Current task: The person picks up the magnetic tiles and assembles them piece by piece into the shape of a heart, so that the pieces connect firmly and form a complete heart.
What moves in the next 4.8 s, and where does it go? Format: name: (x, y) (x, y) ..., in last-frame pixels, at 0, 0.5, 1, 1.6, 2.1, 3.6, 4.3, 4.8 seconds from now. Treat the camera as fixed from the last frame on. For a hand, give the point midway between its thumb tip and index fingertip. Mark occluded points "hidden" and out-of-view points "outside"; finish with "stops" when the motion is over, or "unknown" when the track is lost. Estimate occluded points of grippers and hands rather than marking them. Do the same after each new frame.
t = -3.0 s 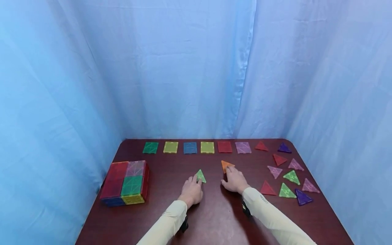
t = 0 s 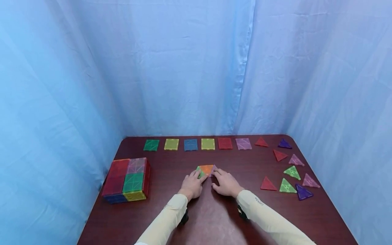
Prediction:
light green triangle tile: (200, 172) (200, 173) (199, 173) (198, 154) stops
orange triangle tile: (207, 169) (207, 169) (206, 169) (205, 152) stops
pink triangle tile: (214, 171) (214, 172) (213, 172) (212, 153) stops
red triangle tile: (268, 184) (268, 184) (268, 184) (268, 184) (268, 184) (268, 185) (228, 177) (202, 179)
left hand: (208, 179) (201, 173) (200, 173) (199, 153) (200, 153) (199, 156) (196, 168) (203, 182)
right hand: (216, 176) (219, 169) (217, 170) (216, 151) (217, 152) (264, 185) (230, 176) (206, 177)

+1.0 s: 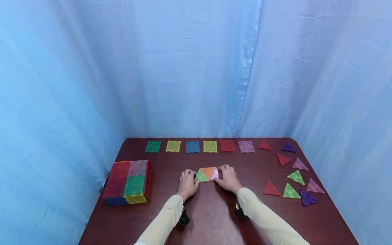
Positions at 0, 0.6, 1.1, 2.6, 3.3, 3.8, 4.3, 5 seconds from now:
light green triangle tile: (201, 176) (200, 157) stops
orange triangle tile: (208, 172) (207, 155) stops
pink triangle tile: (216, 175) (215, 156) stops
red triangle tile: (271, 189) (271, 189) (271, 189) (271, 190) (231, 181) (204, 183) stops
left hand: (202, 176) (201, 155) (203, 156) (201, 159) (198, 171) (205, 185) (207, 189) (205, 189)
right hand: (219, 173) (218, 154) (220, 155) (267, 190) (233, 180) (208, 180) (216, 176) unknown

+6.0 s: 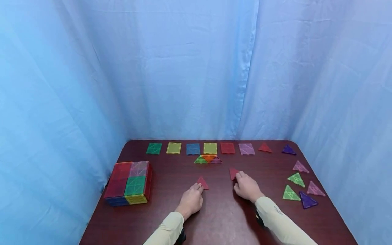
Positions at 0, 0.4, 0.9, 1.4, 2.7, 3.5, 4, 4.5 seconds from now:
red triangle tile: (202, 184) (202, 184) (202, 183) (202, 183) (202, 183) (204, 183) (203, 185) (202, 168)
red triangle tile: (235, 174) (209, 181) (209, 181) (210, 180) (210, 180) (211, 181) (211, 181) (210, 166)
red triangle tile: (265, 148) (265, 148) (265, 148) (265, 148) (246, 171) (219, 184) (219, 183) (217, 168)
left hand: (205, 191) (205, 191) (207, 190) (209, 189) (210, 189) (209, 181) (208, 181) (205, 165)
right hand: (239, 181) (216, 189) (215, 190) (243, 160) (244, 178) (219, 182) (220, 181) (220, 165)

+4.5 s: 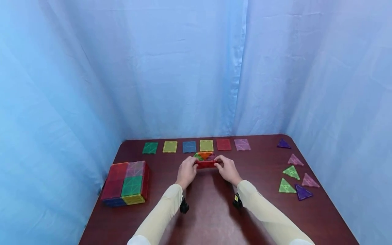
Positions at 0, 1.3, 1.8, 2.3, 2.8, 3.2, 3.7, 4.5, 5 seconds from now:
light green triangle tile: (292, 172) (292, 172) (279, 169) (267, 166) (230, 174) (202, 181) stops
pink triangle tile: (295, 160) (295, 160) (295, 160) (295, 160) (295, 160) (295, 160) (295, 160) (294, 161) (252, 164)
left hand: (202, 163) (198, 166) (199, 166) (199, 166) (199, 172) (206, 185) (204, 189) stops
right hand: (217, 162) (228, 163) (282, 169) (266, 170) (234, 180) (208, 189) (225, 176) (282, 162) (250, 168)

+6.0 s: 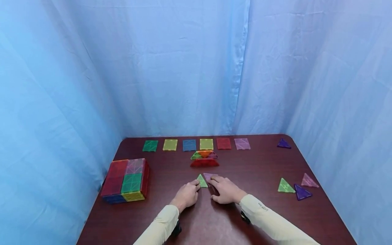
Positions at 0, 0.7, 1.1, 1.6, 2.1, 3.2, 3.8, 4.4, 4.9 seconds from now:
light green triangle tile: (201, 182) (202, 183) (202, 183) (202, 183) (202, 182) (202, 182) (199, 178) (197, 173) (197, 172)
pink triangle tile: (209, 178) (208, 178) (208, 177) (208, 177) (209, 178) (208, 178) (206, 174) (206, 171) (206, 170)
dark purple triangle tile: (284, 144) (284, 144) (284, 144) (284, 143) (268, 155) (215, 182) (214, 176) (214, 173) (214, 172)
left hand: (202, 188) (206, 185) (207, 184) (205, 183) (207, 183) (208, 182) (202, 172) (197, 173) (198, 173)
right hand: (213, 188) (215, 186) (259, 145) (271, 147) (269, 156) (216, 179) (216, 171) (217, 170) (220, 171)

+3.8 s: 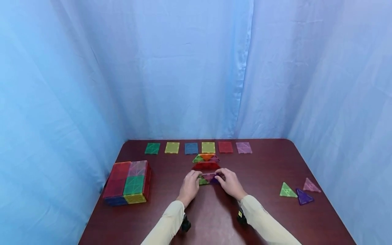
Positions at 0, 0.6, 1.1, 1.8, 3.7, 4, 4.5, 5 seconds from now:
light green triangle tile: (287, 191) (287, 191) (287, 191) (285, 189) (206, 194) stops
dark purple triangle tile: (303, 197) (303, 197) (303, 197) (303, 197) (304, 195) (292, 190) (251, 182) (213, 190)
left hand: (204, 175) (199, 176) (200, 176) (198, 179) (208, 197) stops
right hand: (218, 174) (219, 173) (222, 175) (283, 191) (291, 200) (285, 192) (251, 191) (215, 199)

